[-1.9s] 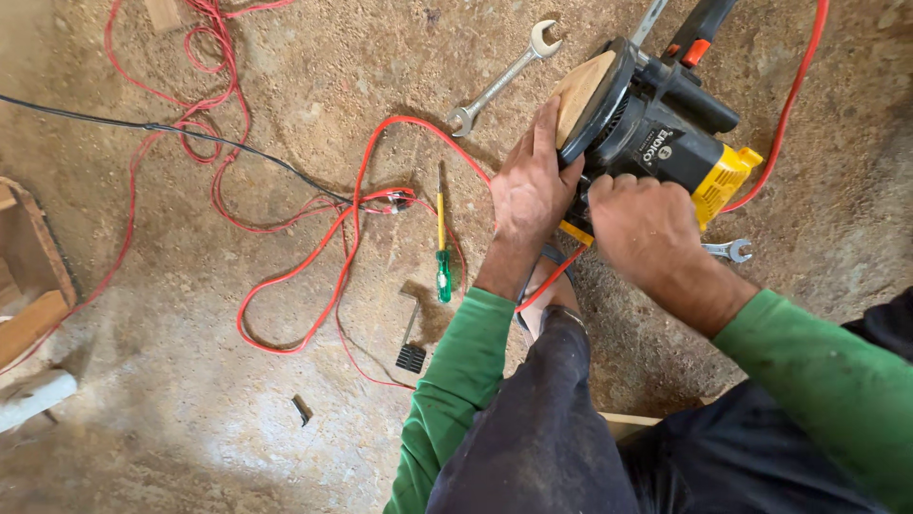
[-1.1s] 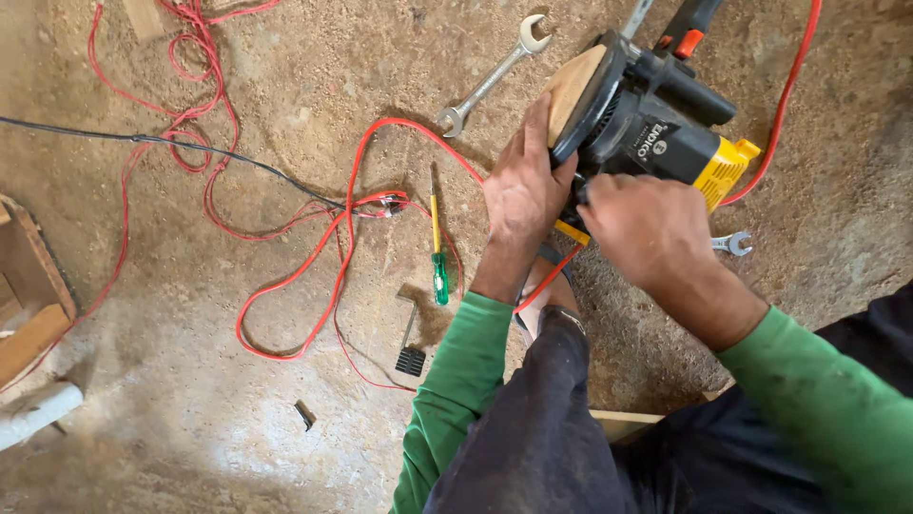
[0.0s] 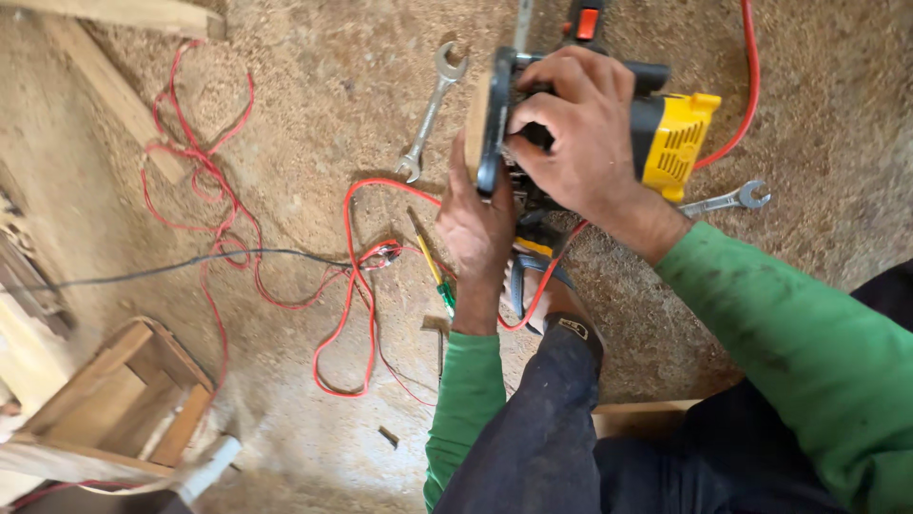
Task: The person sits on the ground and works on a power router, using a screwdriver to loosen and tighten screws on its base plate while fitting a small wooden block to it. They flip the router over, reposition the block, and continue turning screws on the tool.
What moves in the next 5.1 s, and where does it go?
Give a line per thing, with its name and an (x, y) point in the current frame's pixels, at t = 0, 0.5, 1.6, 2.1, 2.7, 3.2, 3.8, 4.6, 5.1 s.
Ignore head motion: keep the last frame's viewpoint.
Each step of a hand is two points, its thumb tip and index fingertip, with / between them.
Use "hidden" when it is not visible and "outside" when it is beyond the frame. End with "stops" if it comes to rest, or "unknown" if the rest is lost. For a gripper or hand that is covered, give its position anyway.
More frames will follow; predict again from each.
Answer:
black and yellow power router: (621, 140) (593, 146) (596, 160) (604, 87) (599, 89) (589, 91) (584, 103) (575, 108) (587, 104)
wooden block with center hole: (478, 117) (439, 131) hidden hidden outside outside outside outside outside
green and yellow screwdriver: (432, 267) (432, 267) (432, 267) (444, 263) (455, 259) (495, 200) (498, 129) (426, 236) (404, 225)
left hand: (499, 160)/(453, 129) (473, 171)/(429, 143) (518, 157)/(471, 112) outside (483, 277)/(460, 267) (518, 232)/(501, 203) (522, 161)/(510, 127) (451, 257)/(438, 258) (459, 235)/(444, 228)
right hand: (509, 136)/(520, 127) (492, 148)/(499, 137) (519, 115)/(508, 105) outside outside outside (603, 5)/outside (619, 18)/outside outside

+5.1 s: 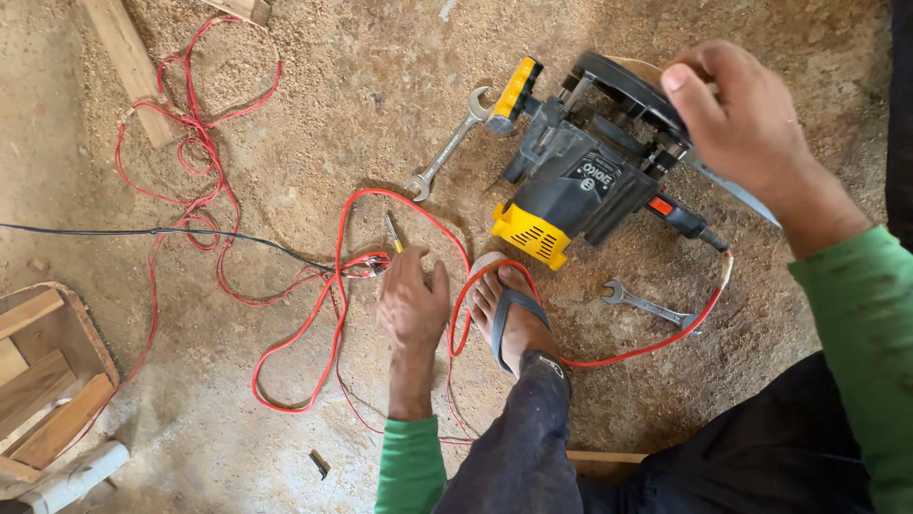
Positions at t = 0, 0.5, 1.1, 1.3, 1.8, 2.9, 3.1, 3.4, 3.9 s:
black and yellow power router: (585, 171) (588, 169) (594, 170) (587, 167) (604, 189) (664, 207) (658, 191) (645, 172) (643, 160)
wooden block with center hole: (639, 67) (664, 83) (668, 83) (663, 81) (676, 88) hidden hidden hidden hidden
green and yellow screwdriver: (397, 241) (411, 275) stops
left hand: (437, 264)/(424, 254) (498, 204)/(484, 185) (528, 187)/(510, 179) (528, 187)/(517, 187) (543, 218)/(522, 211) (684, 154)/(637, 127) (674, 100)/(626, 120) (644, 65)/(617, 97) (599, 210)/(578, 201)
right hand: (673, 75)/(680, 76) (696, 142)/(708, 114) (665, 144)/(692, 133) (665, 144)/(711, 83) (690, 156)/(685, 146) (658, 216)/(618, 241) (659, 215)/(622, 243) (667, 205)/(635, 235) (668, 211)/(650, 236)

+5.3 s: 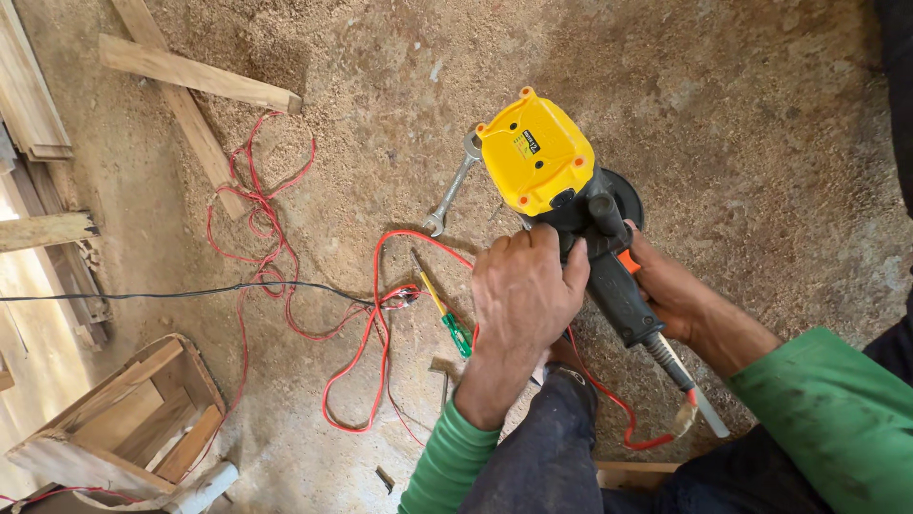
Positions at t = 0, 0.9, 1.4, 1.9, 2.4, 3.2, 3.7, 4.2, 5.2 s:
black and yellow power router: (559, 188) (557, 193) (553, 188) (541, 196) (551, 205) (607, 137) (597, 199) (563, 199) (560, 197)
wooden block with center hole: hidden hidden hidden hidden hidden (614, 113) (601, 190) (549, 179) (548, 188)
left hand: (585, 243)/(546, 254) (582, 237)/(545, 260) (574, 242)/(537, 249) (560, 238)/(520, 263) (489, 237)/(459, 195) (514, 214)/(547, 198) (533, 143)/(511, 99) (505, 124)/(508, 95) (505, 138)/(515, 110)
right hand: (628, 223)/(590, 246) (627, 222)/(587, 246) (626, 227)/(590, 253) (617, 225)/(612, 266) (629, 232)/(623, 275) (676, 206)/(682, 111) (620, 280)/(627, 204) (573, 79)/(586, 51) (617, 165)/(577, 202)

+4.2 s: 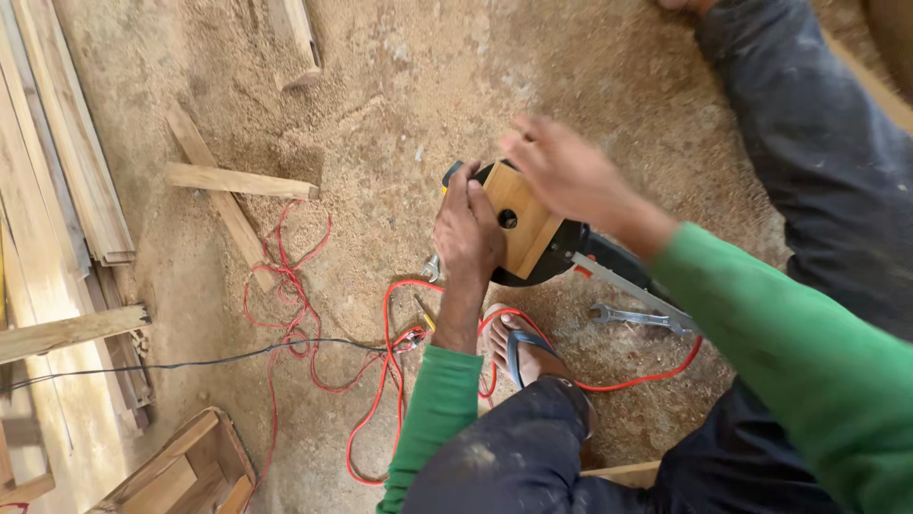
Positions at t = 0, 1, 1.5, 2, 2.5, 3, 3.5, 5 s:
black and yellow power router: (531, 236) (529, 235) (522, 236) (523, 238) (518, 238) stops
wooden block with center hole: (516, 221) (518, 228) (514, 233) (509, 235) (504, 236) (500, 238) stops
left hand: (473, 184)/(475, 163) (474, 193)/(479, 172) (468, 197)/(473, 174) (465, 198)/(468, 176) (460, 199)/(464, 177) (458, 201)/(463, 179) stops
right hand: (511, 144)/(521, 124) (571, 204)/(548, 239) (558, 233)/(537, 265) (575, 210)/(522, 251) (567, 221)/(524, 245) (577, 221)/(533, 255) (572, 223)/(531, 253) (560, 251)/(537, 258)

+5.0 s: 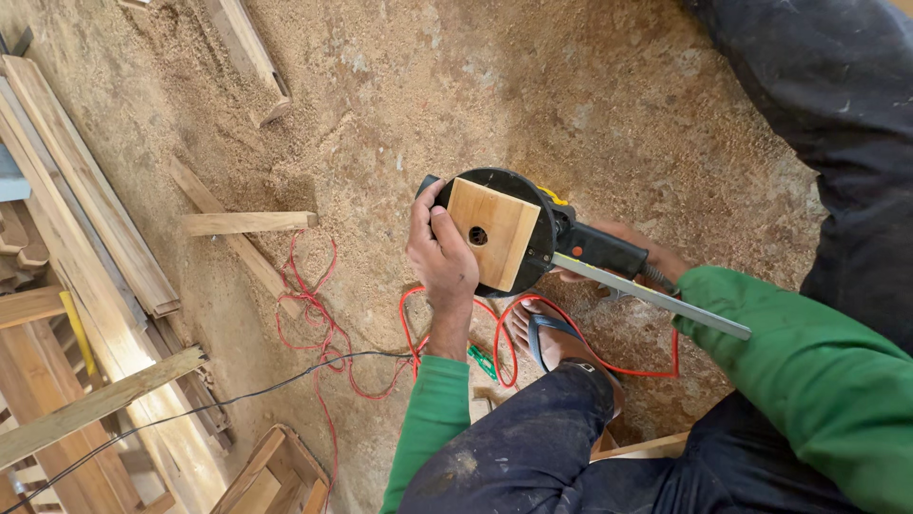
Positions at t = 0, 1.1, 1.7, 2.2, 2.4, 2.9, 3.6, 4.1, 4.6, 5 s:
black and yellow power router: (508, 234) (504, 234) (504, 233) (503, 233) (499, 236) (497, 236) (501, 230) (506, 208) (530, 198) (571, 187)
wooden block with center hole: (489, 236) (484, 235) (484, 234) (482, 234) (476, 237) (476, 237) (483, 228) (493, 204) (525, 192) (573, 176)
left hand: (436, 209)/(438, 182) (431, 210)/(435, 182) (431, 209)/(435, 182) (427, 207)/(431, 181) (421, 208)/(426, 182) (421, 208)/(426, 182) (429, 204)/(431, 178) (431, 192)/(431, 172) (494, 262)/(496, 233) (534, 254)/(515, 211)
right hand: (558, 234)/(540, 241) (562, 221)/(543, 229) (563, 207)/(543, 228) (568, 198)/(545, 237) (566, 188)/(552, 238) (561, 197)/(546, 240) (559, 189)/(534, 242) (610, 121)/(596, 144) (601, 181)/(587, 171) (662, 178)/(643, 181)

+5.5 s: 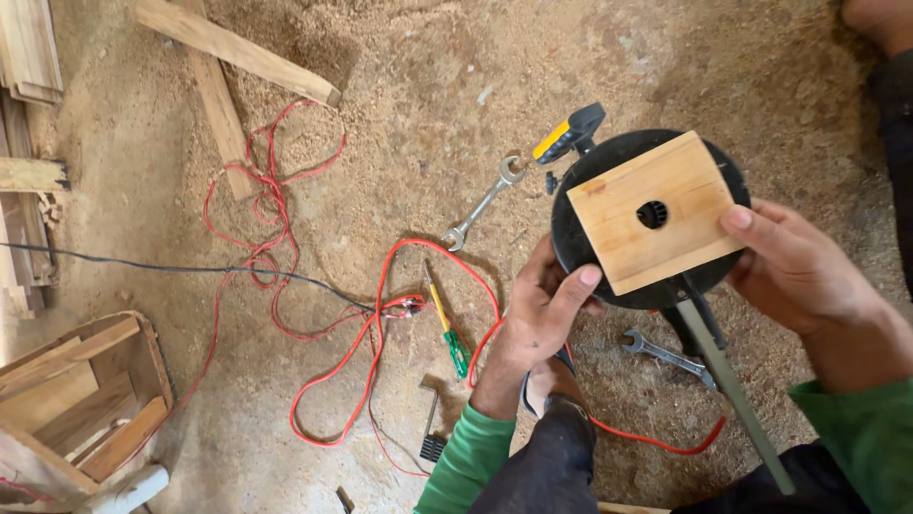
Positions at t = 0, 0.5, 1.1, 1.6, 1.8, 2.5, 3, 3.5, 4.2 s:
black and yellow power router: (649, 223) (648, 217) (655, 217) (698, 174) (724, 158) (605, 212) (611, 223) (605, 227) (629, 226)
wooden block with center hole: (655, 213) (654, 206) (662, 207) (815, 109) (874, 61) (699, 147) (751, 174) (738, 199) hidden
left hand: (591, 269)/(588, 234) (575, 240)/(588, 234) (584, 242)/(603, 240) (748, 174)/(755, 190) (809, 157)/(774, 192) (682, 242)/(656, 226) (687, 226)/(690, 222) (681, 225)/(669, 226) (567, 235)/(560, 219)
right hand: (731, 209)/(685, 209) (731, 207)/(695, 194) (660, 267)/(718, 142) (785, 161)/(840, 46) (866, 102)/(865, 27) (715, 176)/(699, 137) (780, 182)/(729, 142) (776, 197)/(772, 169) (721, 224)/(722, 201)

